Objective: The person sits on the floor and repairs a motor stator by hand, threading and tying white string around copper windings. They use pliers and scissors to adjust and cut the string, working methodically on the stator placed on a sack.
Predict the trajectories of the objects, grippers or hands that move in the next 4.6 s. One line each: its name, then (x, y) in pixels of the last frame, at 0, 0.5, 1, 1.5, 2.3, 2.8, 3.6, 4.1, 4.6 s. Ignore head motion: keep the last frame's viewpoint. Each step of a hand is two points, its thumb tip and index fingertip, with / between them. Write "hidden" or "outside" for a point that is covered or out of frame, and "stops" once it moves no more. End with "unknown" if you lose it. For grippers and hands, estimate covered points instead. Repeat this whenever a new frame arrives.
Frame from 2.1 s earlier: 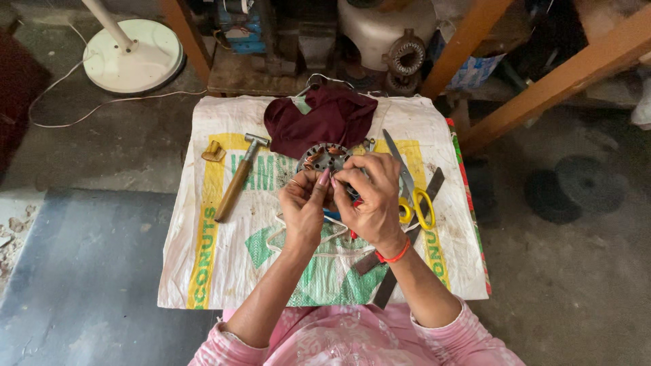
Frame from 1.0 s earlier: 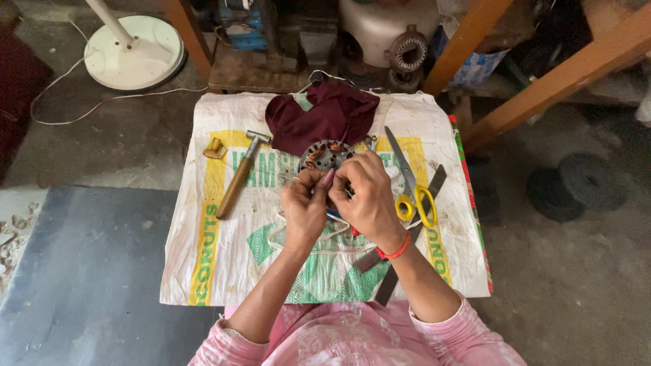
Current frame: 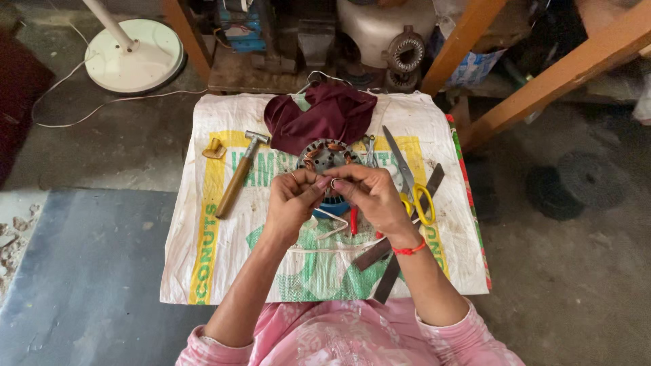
left hand: (325, 179)/(326, 186) (322, 182)/(320, 192) (325, 186)/(324, 192) (324, 193)/(323, 198) (334, 212)/(336, 209) (336, 195)/(333, 181) (323, 175)/(325, 179) (321, 176)/(321, 177) (328, 185)/(325, 175)
right hand: (334, 185)/(327, 175) (342, 178)/(329, 168) (333, 180)/(338, 184) (344, 163)/(351, 172) (333, 167)/(343, 170) (331, 174)/(341, 179) (338, 182)/(336, 177) (339, 182)/(338, 182) (333, 171)/(333, 165)

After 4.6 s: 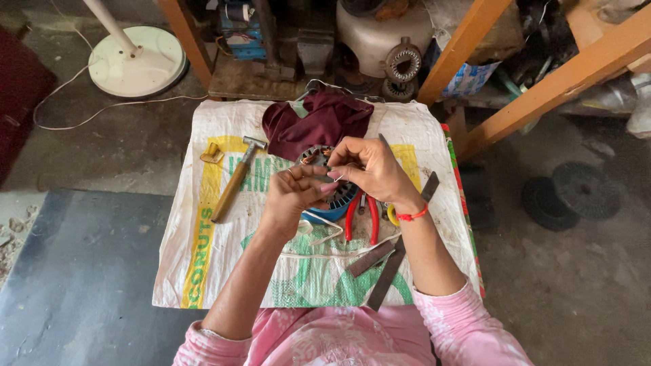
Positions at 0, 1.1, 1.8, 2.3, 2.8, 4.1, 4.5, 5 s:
thin white string: (336, 178) (335, 164) (332, 163) (331, 165) (331, 163) (331, 154) stops
left hand: (327, 187)/(325, 176) (330, 160)/(329, 160) (326, 157)/(328, 159) (324, 159)/(327, 162) (324, 159)/(325, 159) (323, 149)/(325, 153) (321, 148)/(323, 154) (323, 144)/(328, 153)
right hand: (333, 173)/(333, 167) (339, 168)/(346, 158) (334, 162)/(343, 153) (335, 161)/(335, 161) (331, 170)/(333, 161) (335, 153)/(338, 151) (333, 154)/(335, 152) (334, 161)/(336, 153)

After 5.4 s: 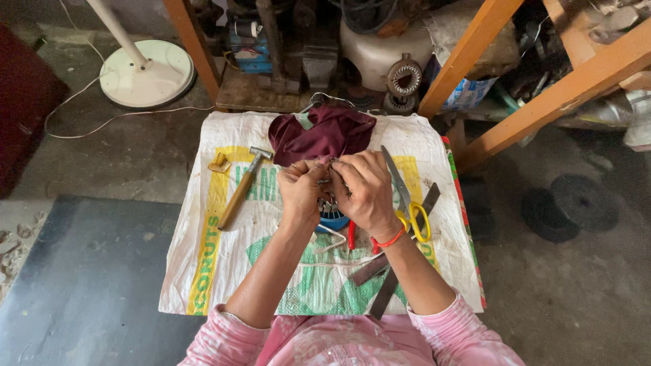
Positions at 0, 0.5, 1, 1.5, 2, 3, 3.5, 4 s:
thin white string: (331, 165) (332, 167) (330, 174) (339, 168) (339, 171) (343, 174) (346, 170) (337, 172)
left hand: (322, 160)/(325, 167) (323, 162)/(325, 168) (316, 156)/(322, 166) (332, 158)/(332, 166) (330, 163)/(333, 168) (333, 177)/(338, 174) (340, 181)/(343, 180) (336, 175)/(341, 172)
right hand: (333, 172)/(334, 162) (333, 170)/(337, 166) (341, 185)/(347, 187) (347, 175)/(352, 168) (345, 181)/(346, 176) (347, 169)/(346, 161) (360, 152)/(356, 147) (339, 180)/(340, 167)

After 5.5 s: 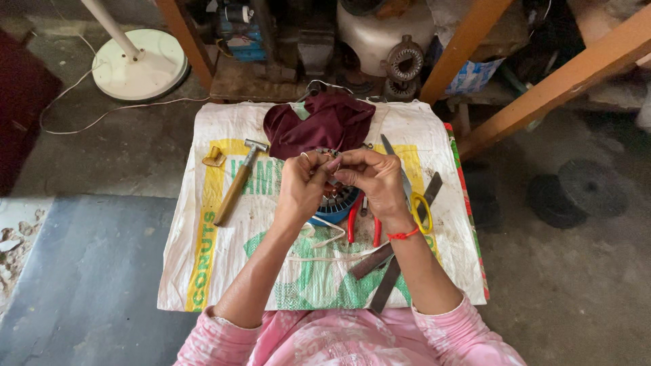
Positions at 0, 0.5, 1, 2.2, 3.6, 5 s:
thin white string: (338, 166) (340, 172) (343, 179) (345, 178) (339, 175) (337, 171)
left hand: (335, 161)/(337, 170) (337, 161)/(340, 170) (335, 163)/(336, 170) (331, 165)/(332, 167) (326, 167)/(323, 170) (327, 181)/(332, 166)
right hand: (338, 175)/(339, 165) (341, 169)/(341, 163) (340, 167)/(339, 167) (346, 164)/(346, 168) (341, 160)/(341, 163) (341, 162)/(341, 162)

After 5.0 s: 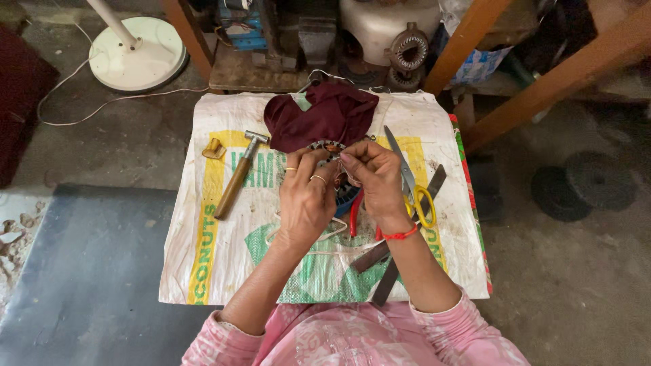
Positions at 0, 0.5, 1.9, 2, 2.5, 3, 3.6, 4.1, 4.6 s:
thin white string: (340, 167) (341, 166) (337, 169) (336, 169) (332, 161) (327, 166) (355, 159) (334, 177) (341, 177)
left hand: (330, 176)/(335, 162) (326, 173)/(333, 163) (323, 152)/(326, 157) (321, 150)/(324, 156) (309, 150)/(310, 160) (294, 150)/(298, 161) (331, 169)/(332, 156) (337, 184)/(331, 151) (328, 187)/(326, 165)
right hand: (344, 157)/(344, 157) (345, 158)/(346, 159) (336, 188)/(338, 169) (335, 186)/(338, 176) (349, 168)/(349, 175) (356, 174)/(361, 184) (388, 148)/(388, 156) (354, 186)/(347, 170) (354, 177)/(348, 172)

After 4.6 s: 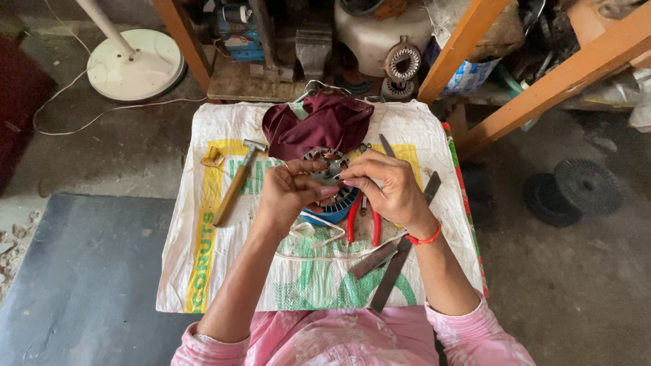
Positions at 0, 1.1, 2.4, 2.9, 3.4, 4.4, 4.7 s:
thin white string: (339, 180) (351, 181) (338, 181) (339, 174) (337, 176) (373, 159) (376, 191)
left hand: (326, 191)/(324, 169) (322, 189)/(334, 182) (321, 187)/(327, 184) (318, 180)/(326, 170) (317, 180)/(324, 173) (284, 155)/(284, 150) (389, 226)/(393, 219)
right hand: (351, 180)/(346, 175) (362, 172)/(368, 153) (349, 181)/(343, 171) (348, 169)/(350, 182) (346, 173)/(345, 168) (395, 128)/(390, 138) (394, 116)/(387, 125)

